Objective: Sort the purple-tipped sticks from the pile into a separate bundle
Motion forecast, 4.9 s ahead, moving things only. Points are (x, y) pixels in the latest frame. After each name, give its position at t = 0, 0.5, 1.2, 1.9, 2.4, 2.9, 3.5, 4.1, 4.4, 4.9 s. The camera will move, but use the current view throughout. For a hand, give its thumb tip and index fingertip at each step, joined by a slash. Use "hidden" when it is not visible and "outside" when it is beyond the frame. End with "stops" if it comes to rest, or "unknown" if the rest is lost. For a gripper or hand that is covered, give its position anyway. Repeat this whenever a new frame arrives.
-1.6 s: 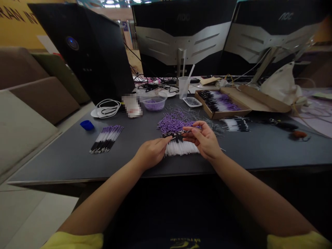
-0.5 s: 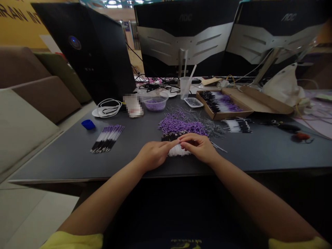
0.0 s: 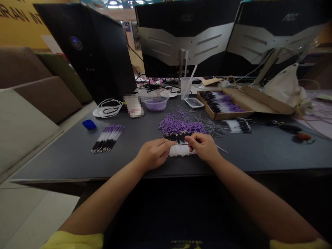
purple-tipped pen refill stick: (180, 143) (173, 137) (116, 112) hidden hidden hidden hidden hidden hidden hidden
purple-tipped pen refill stick: hidden hidden hidden hidden hidden hidden (160, 142) (160, 133) (159, 133) (170, 141)
left hand: (168, 148)/(176, 144) (162, 134)/(162, 134) (123, 108)/(121, 107) (107, 126)/(107, 125) (150, 135)/(149, 137) (162, 147)/(158, 150) (160, 144)/(159, 146) (161, 140)/(165, 137) (164, 140)/(167, 136) (168, 145)/(171, 143)
right hand: (184, 137)/(190, 146) (185, 137)/(191, 146) (183, 141)/(188, 153) (183, 142)/(188, 154) (204, 124)/(206, 132) (211, 134)/(207, 132) (208, 136)/(208, 138) (208, 133)/(206, 131) (211, 128)/(206, 124) (184, 141)/(181, 141)

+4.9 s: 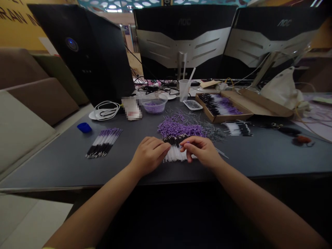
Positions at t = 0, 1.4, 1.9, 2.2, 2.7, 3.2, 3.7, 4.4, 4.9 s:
purple-tipped pen refill stick: (169, 145) (174, 152) (175, 153) (175, 153) (174, 153) (173, 152) (168, 142) (167, 146) (175, 144)
left hand: (167, 150)/(170, 147) (172, 158)/(175, 155) (172, 158)/(175, 155) (171, 158)/(174, 155) (170, 156)/(173, 154) (169, 156)/(173, 154) (164, 145)/(167, 141) (166, 151)/(170, 145) (169, 153)/(176, 142)
right hand: (184, 145)/(180, 145) (181, 153)/(179, 152) (181, 153)/(178, 153) (182, 153)/(178, 152) (180, 155)/(176, 154) (179, 155)/(173, 153) (208, 135)/(210, 137) (216, 135)/(214, 134) (193, 138)/(194, 137)

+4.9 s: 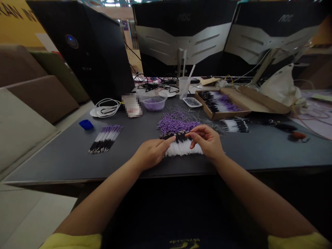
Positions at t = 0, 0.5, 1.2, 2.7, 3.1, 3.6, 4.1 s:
purple-tipped pen refill stick: (174, 139) (174, 141) (176, 140) (150, 143) (128, 139) (118, 137) hidden
left hand: (168, 148)/(175, 138) (167, 148)/(174, 140) (170, 148)/(174, 139) (146, 123)/(145, 118) (135, 128)/(137, 126) (121, 137)/(118, 137) (121, 136)/(116, 137)
right hand: (191, 134)/(193, 133) (194, 132)/(194, 131) (188, 139)/(185, 134) (190, 137)/(190, 139) (189, 139)/(189, 141) (187, 142)/(187, 145) (186, 144)/(187, 147)

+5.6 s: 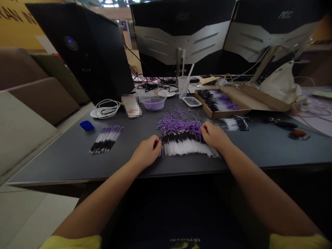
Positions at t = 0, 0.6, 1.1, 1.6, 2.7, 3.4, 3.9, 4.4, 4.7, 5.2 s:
purple-tipped pen refill stick: (160, 142) (161, 144) (161, 142) (165, 143) (171, 146) (172, 149) (176, 146) (168, 149) (171, 151) (171, 152)
left hand: (160, 143)/(160, 146) (161, 144)/(166, 141) (163, 144)/(165, 138) (164, 146)/(167, 142) (168, 151)/(172, 147) (168, 152)/(169, 152) (167, 148)/(169, 145) (167, 152)/(171, 148) stops
right hand: (202, 129)/(202, 131) (199, 129)/(197, 129) (197, 135)/(196, 135) (190, 137)/(184, 137) (182, 146)/(178, 146) (180, 150)/(176, 150) (188, 139)/(184, 137) (215, 134)/(214, 136) (216, 136)/(215, 137) (217, 131)/(213, 129)

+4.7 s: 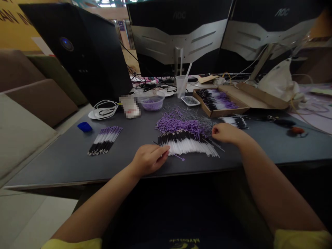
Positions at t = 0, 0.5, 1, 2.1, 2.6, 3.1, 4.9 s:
purple-tipped pen refill stick: (169, 151) (169, 152) (166, 156) (173, 143) (176, 145) (174, 147) (105, 131)
left hand: (166, 153)/(169, 149) (166, 154)/(170, 150) (166, 157)/(173, 151) (163, 151)/(170, 143) (164, 153)/(172, 145) (166, 153)/(171, 148) (108, 119)/(104, 121)
right hand: (215, 135)/(214, 136) (216, 130)/(212, 128) (200, 131)/(201, 130) (188, 137)/(188, 136) (179, 149)/(176, 143) (181, 147)/(179, 146) (181, 150)/(180, 158)

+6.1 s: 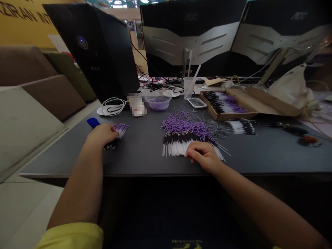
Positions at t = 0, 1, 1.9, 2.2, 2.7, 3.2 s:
black and white pen refill stick: hidden hidden (162, 143) (162, 142) (165, 141) (173, 144)
left hand: (118, 134)/(115, 134) (164, 148)/(160, 152) (162, 141)/(163, 138) (162, 140)/(165, 139) (165, 139)/(167, 137) (172, 148)/(175, 145)
right hand: (187, 151)/(187, 159) (216, 134)/(213, 134) (213, 129)/(212, 129) (214, 129)/(208, 127) (214, 125)/(214, 125) (195, 136)/(196, 135)

